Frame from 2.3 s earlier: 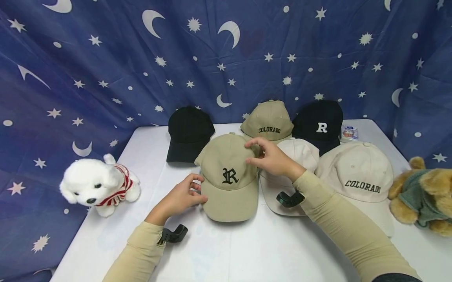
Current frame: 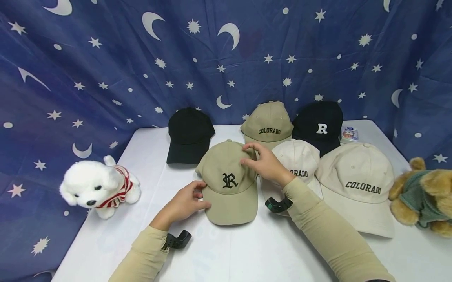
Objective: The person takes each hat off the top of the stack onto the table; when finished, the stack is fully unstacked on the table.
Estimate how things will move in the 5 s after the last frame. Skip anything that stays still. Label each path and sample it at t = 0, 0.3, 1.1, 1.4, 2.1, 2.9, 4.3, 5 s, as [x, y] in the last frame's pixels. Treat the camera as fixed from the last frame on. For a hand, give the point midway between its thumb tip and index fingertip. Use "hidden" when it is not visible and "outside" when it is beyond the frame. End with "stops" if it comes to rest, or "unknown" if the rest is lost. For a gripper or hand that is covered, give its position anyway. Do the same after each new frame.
plain black cap: [189, 136] [189, 136] [189, 136] [189, 136] [189, 136] [189, 136] [192, 135] [201, 134]
left hand: [207, 194] [209, 194] [214, 193] [215, 193] [215, 194] [191, 170] [180, 148] [191, 147]

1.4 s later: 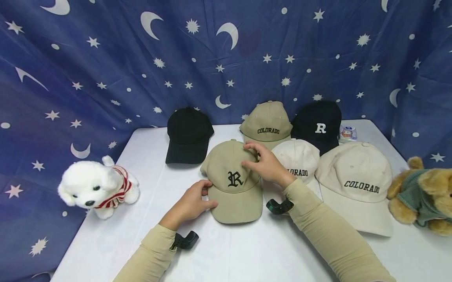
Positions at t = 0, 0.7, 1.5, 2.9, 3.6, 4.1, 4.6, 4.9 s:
plain black cap: [189, 136] [189, 136] [189, 136] [190, 135] [200, 134] [206, 134] [210, 134] [211, 134]
left hand: [214, 193] [214, 194] [191, 170] [179, 148] [190, 147] [197, 146] stops

